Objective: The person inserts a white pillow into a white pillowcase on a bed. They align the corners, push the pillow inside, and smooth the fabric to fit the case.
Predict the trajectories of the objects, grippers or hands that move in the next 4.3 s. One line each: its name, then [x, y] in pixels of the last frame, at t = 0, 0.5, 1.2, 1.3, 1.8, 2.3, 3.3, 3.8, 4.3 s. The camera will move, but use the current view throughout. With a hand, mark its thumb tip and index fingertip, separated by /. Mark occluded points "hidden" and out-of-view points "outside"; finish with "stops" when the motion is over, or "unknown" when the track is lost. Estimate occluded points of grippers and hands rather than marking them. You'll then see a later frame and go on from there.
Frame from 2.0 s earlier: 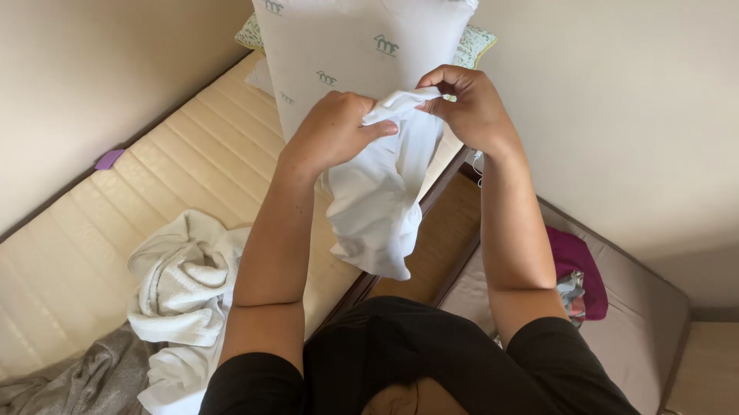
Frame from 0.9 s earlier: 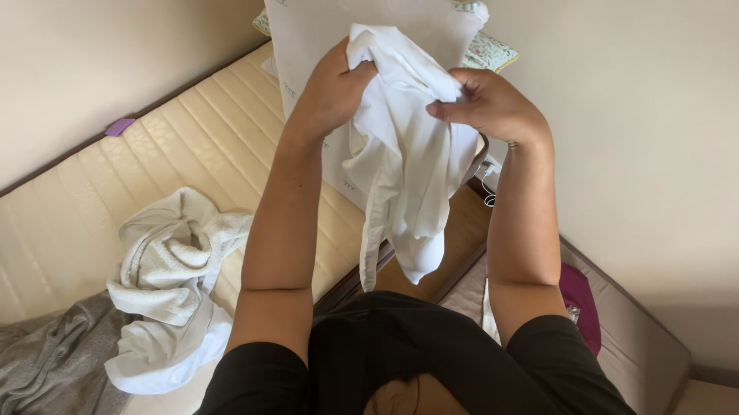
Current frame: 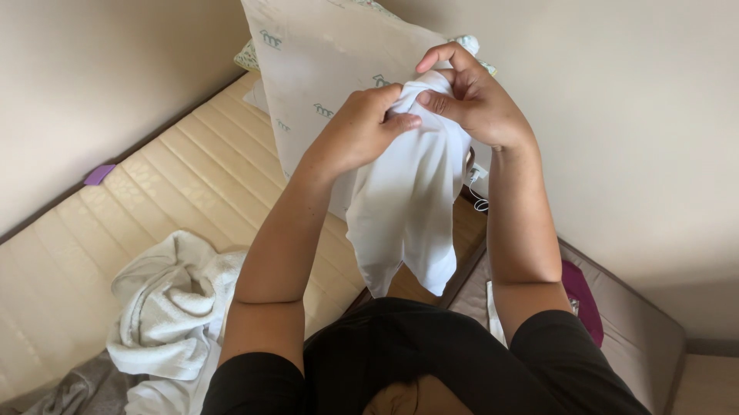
white pillowcase: [406, 184] [366, 151] [355, 135] [354, 129] [357, 122] [360, 121] [360, 109] [369, 107] [365, 119]
white pillow with green logos: [341, 81] [341, 81] [341, 81] [341, 81] [341, 81] [341, 81] [254, 30] [263, 29] [252, 60]
left hand: [417, 119]/[398, 124] [336, 72]/[344, 68] [325, 57]/[341, 52] [318, 54]/[345, 26] [348, 65]/[341, 69] [347, 47]/[351, 41] [333, 17]/[343, 18] [366, 1]/outside [342, 38]/[338, 18]
right hand: [420, 96]/[420, 72] [405, 93]/[405, 93] [385, 107]/[381, 82] [387, 96]/[388, 83] [412, 69]/[407, 22] [428, 57]/[431, 36] [395, 39]/outside [409, 27]/outside [412, 61]/[412, 64]

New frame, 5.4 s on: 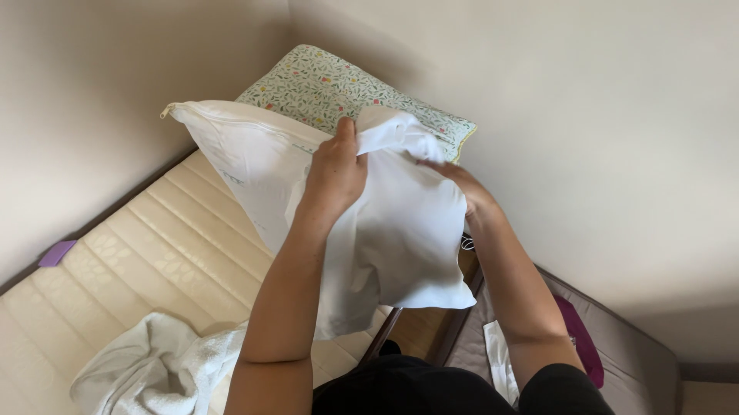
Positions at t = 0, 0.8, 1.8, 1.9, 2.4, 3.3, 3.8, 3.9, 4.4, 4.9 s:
white pillowcase: [393, 219] [369, 230] [349, 219] [349, 228] [347, 209] [350, 233] [352, 229] [356, 232] [354, 241] [354, 225]
white pillow with green logos: [277, 167] [258, 181] [244, 200] [238, 203] [245, 188] [264, 210] [260, 225] [263, 224] [260, 232] [261, 226]
left hand: [359, 148]/[357, 137] [352, 182]/[338, 140] [284, 102]/[280, 99] [307, 151]/[287, 153] [284, 101]/[277, 88] [286, 153]/[274, 85] [243, 109]/[237, 86] [259, 109]/[238, 108] [245, 112]/[232, 120] [210, 147]/[217, 115]
right hand: [434, 154]/[431, 150] [371, 182]/[375, 172] [401, 129]/[405, 138] [407, 119]/[409, 125] [341, 164]/[351, 135] [333, 141]/[323, 135] [323, 176]/[325, 153] [321, 177]/[324, 166] [291, 190]/[294, 161] [289, 152]/[294, 136]

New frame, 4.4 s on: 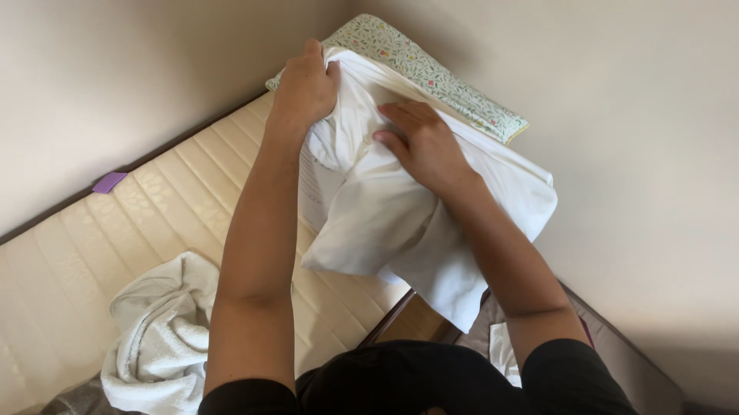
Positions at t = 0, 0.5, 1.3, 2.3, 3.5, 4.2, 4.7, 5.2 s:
white pillowcase: [418, 196] [421, 180] [413, 195] [441, 194] [436, 198] [456, 197] [450, 205] [450, 206]
white pillow with green logos: [327, 179] [329, 173] [328, 180] [360, 187] [350, 188] [365, 199] [400, 226] [389, 214]
left hand: [334, 62]/[320, 68] [308, 86]/[315, 58] [319, 87]/[309, 73] [342, 107]/[338, 100] [331, 122]/[337, 118] [396, 127]/[393, 113] [358, 88]/[361, 87] [366, 97]/[364, 103]
right hand: [375, 135]/[380, 110] [373, 103]/[379, 88] [386, 84]/[388, 85] [395, 101]/[394, 104] [403, 115]/[403, 126] [429, 105]/[423, 104] [425, 117]/[440, 127] [406, 122]/[409, 119]

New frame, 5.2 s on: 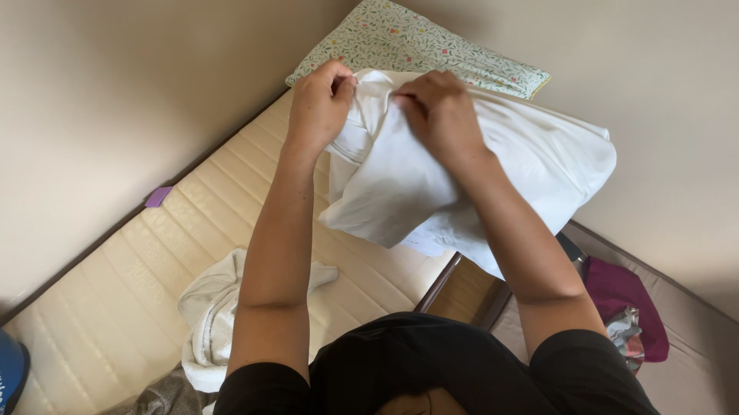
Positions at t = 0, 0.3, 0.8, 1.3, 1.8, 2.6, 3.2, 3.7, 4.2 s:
white pillowcase: [450, 173] [450, 177] [464, 177] [459, 172] [463, 165] [453, 158] [454, 179] [455, 182] [445, 160]
white pillow with green logos: [393, 190] [403, 193] [422, 205] [424, 212] [416, 214] [411, 217] [436, 202] [426, 222] [416, 223]
left hand: [352, 80]/[351, 86] [351, 72]/[355, 78] [353, 107]/[360, 98] [348, 90]/[353, 92] [361, 113]/[358, 106] [353, 113]/[348, 124] [386, 135]/[388, 119] [366, 137]/[378, 129] [359, 106]/[373, 96]
right hand: [393, 97]/[396, 94] [388, 110]/[394, 96] [407, 98]/[410, 91] [403, 102]/[413, 102] [411, 95]/[421, 86] [446, 58]/[437, 57] [454, 106]/[427, 101] [451, 96]/[440, 92] [427, 111]/[441, 102]

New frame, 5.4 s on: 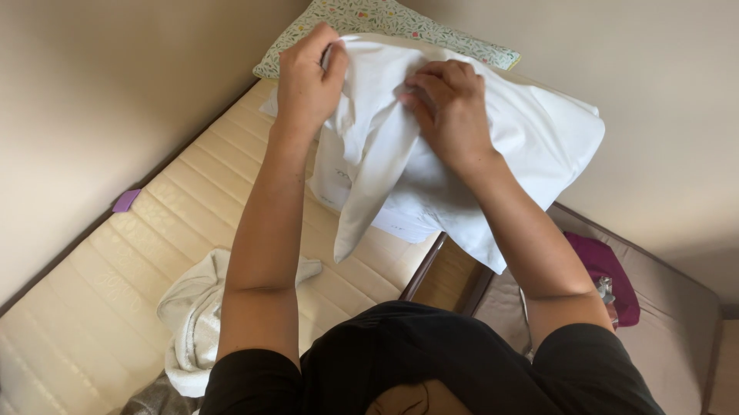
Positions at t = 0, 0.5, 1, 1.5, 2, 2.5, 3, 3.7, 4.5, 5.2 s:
white pillowcase: [439, 150] [435, 150] [436, 155] [431, 153] [424, 148] [405, 167] [387, 149] [367, 149] [317, 151] [311, 120]
white pillow with green logos: [393, 196] [398, 203] [403, 197] [404, 196] [401, 203] [405, 184] [380, 178] [371, 166] [349, 181] [348, 157]
left hand: [335, 46]/[334, 60] [342, 50]/[340, 57] [332, 74]/[343, 77] [315, 80]/[326, 81] [387, 81]/[381, 70] [360, 54]/[372, 45] [400, 105]/[402, 97] [440, 123]/[432, 103] [420, 124]/[411, 98] [380, 73]/[374, 64]
right hand: [402, 94]/[409, 82] [397, 85]/[403, 74] [388, 86]/[387, 83] [389, 84]/[389, 91] [422, 66]/[407, 72] [423, 80]/[434, 85] [460, 111]/[460, 102] [479, 80]/[481, 82] [440, 102]/[435, 105] [434, 122]/[435, 131]

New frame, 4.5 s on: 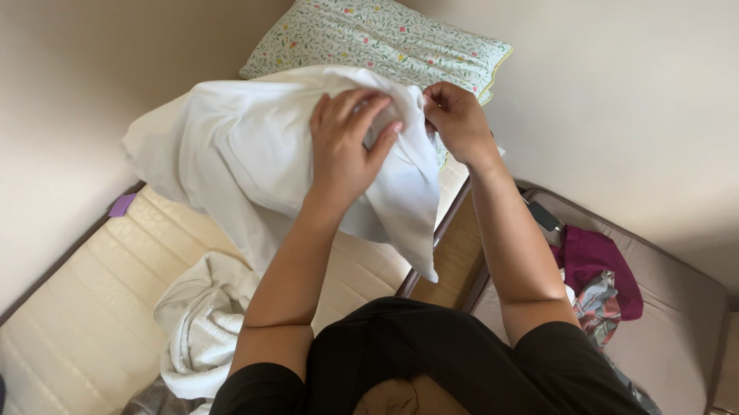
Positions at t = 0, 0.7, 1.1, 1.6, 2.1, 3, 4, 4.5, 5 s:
white pillowcase: [300, 156] [294, 123] [284, 118] [264, 116] [256, 116] [333, 113] [346, 108] [331, 113] [329, 119]
white pillow with green logos: [335, 184] [335, 159] [332, 152] [351, 162] [371, 164] [355, 176] [366, 168] [358, 152] [358, 152]
left hand: [400, 125]/[390, 99] [360, 74]/[354, 64] [353, 91]/[369, 65] [344, 88]/[347, 89] [337, 42]/[317, 30] [339, 68]/[355, 42] [402, 29]/[400, 24] [458, 52]/[442, 61] [433, 42]/[426, 51]
right hand: [425, 99]/[421, 102] [421, 120]/[423, 128] [401, 118]/[403, 118] [384, 124]/[391, 127] [383, 98]/[365, 101] [440, 130]/[435, 129] [440, 147]/[434, 153] [442, 152]/[449, 175] [457, 128]/[464, 131]

